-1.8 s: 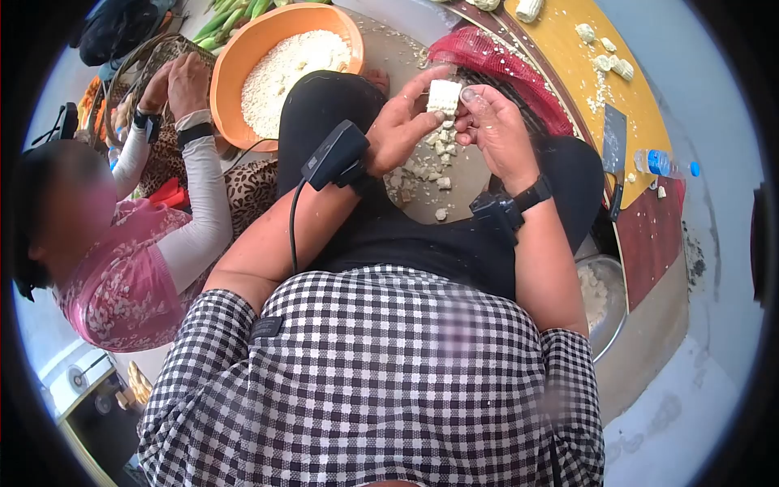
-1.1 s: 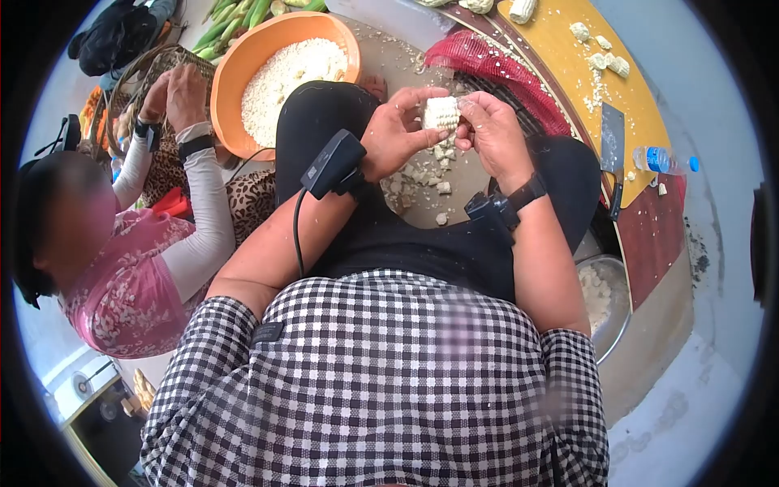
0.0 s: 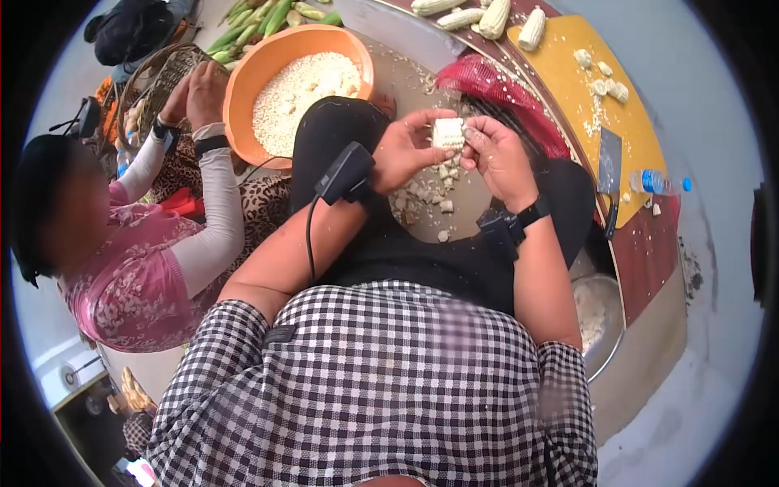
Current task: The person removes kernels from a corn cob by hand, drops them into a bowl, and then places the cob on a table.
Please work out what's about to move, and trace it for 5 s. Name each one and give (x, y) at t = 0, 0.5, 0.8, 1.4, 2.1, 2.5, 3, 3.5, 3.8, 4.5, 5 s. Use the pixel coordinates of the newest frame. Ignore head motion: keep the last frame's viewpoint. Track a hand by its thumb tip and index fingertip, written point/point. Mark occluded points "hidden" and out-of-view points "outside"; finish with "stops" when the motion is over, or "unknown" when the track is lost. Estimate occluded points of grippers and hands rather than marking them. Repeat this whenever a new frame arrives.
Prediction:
short white corn cob piece: (448, 133) (453, 134) (451, 134) (451, 133) (447, 130) (449, 128) (430, 112) (444, 128) (443, 131) (437, 129) (434, 129)
left hand: (451, 154)/(455, 118) (454, 152)/(461, 121) (452, 150)/(462, 121) (450, 150)/(462, 117) (449, 151)/(456, 112) (453, 147)/(457, 110) (438, 123)/(438, 106) (450, 140)/(459, 114) (431, 120)/(457, 112) (429, 115)/(457, 121) (422, 115)/(446, 129)
right hand: (469, 130)/(464, 129) (467, 135)/(468, 136) (463, 135)/(465, 135) (481, 135)/(480, 133) (466, 136)/(460, 135) (468, 132)/(463, 133) (462, 138)/(461, 140) (468, 126)/(457, 130) (468, 125)/(458, 129) (454, 135)/(456, 127) (453, 132)/(452, 127)

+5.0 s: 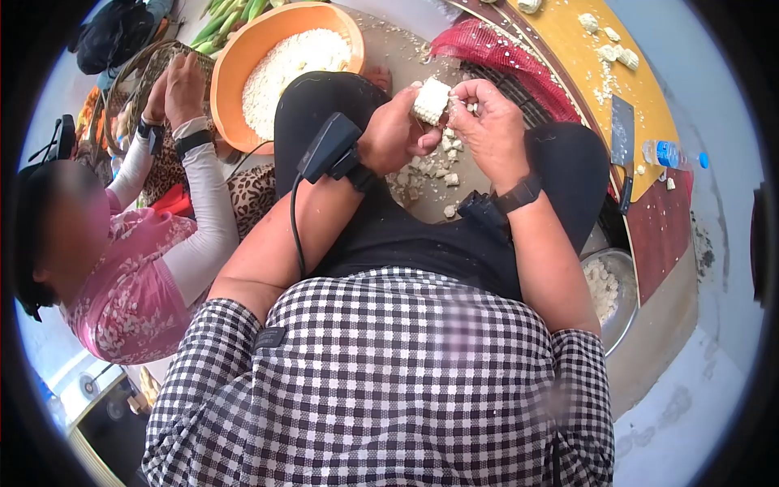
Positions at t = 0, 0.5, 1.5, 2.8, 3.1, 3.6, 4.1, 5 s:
short white corn cob piece: (431, 101) (429, 98) (437, 101) (430, 84) (444, 89) (439, 100) (465, 114) (420, 90)
left hand: (417, 86)/(445, 100) (412, 83)/(442, 88) (419, 83)/(443, 88) (412, 67)/(438, 75) (424, 79)/(444, 87) (420, 82)/(438, 99) (440, 89)/(457, 109) (400, 78)/(423, 77)
right hand: (453, 104)/(452, 98) (455, 95)/(447, 97) (453, 102)/(450, 99) (452, 93)/(447, 86) (456, 99)/(447, 91) (452, 98)/(442, 93) (481, 86)/(476, 81) outside

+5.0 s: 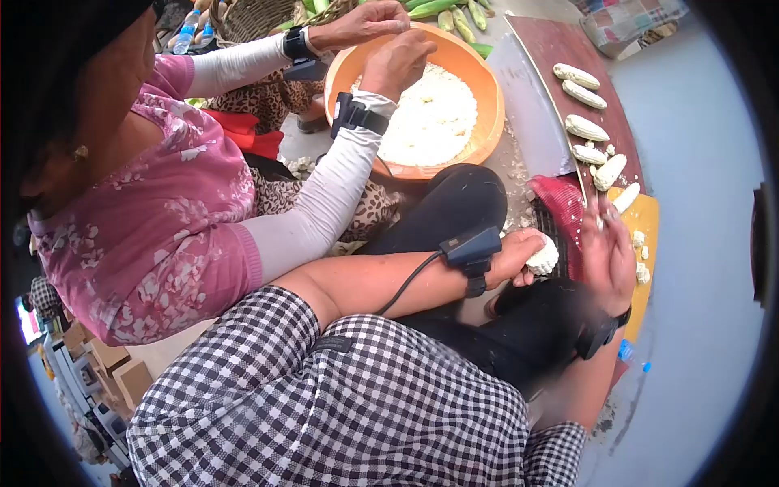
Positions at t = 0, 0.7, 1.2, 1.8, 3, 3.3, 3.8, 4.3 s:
short white corn cob piece: (543, 256) (541, 253) (543, 259) (528, 261) (515, 262) (514, 261) (515, 263) (517, 247)
left hand: (540, 240)/(549, 247) (542, 246)/(547, 237) (540, 271)/(553, 248) (515, 278)/(543, 249) (511, 281)/(526, 251) (508, 280)/(524, 249) (509, 282)/(526, 253) (514, 267)/(526, 236)
right hand: (615, 213)/(603, 198) (591, 170)/(577, 149) (559, 294)/(556, 282) (534, 271)/(536, 249) (526, 278)/(522, 269) (528, 277)/(522, 269) (524, 277)/(520, 270) (537, 295)/(539, 293)

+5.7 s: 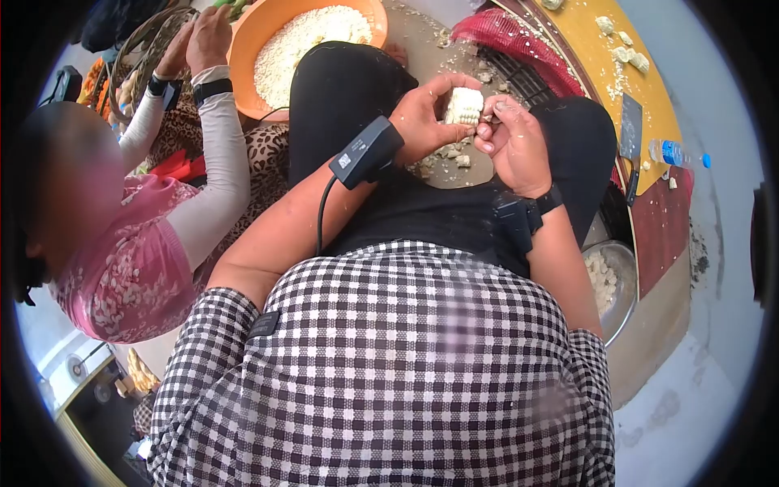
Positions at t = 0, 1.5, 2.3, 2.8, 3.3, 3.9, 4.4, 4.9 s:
right hand: (496, 104)/(492, 107) (486, 103)/(477, 104) (495, 105)/(488, 106) (482, 104)/(476, 107) (486, 106)/(479, 103) (486, 110)/(480, 107) (480, 117)/(483, 115) (480, 117)/(484, 117)

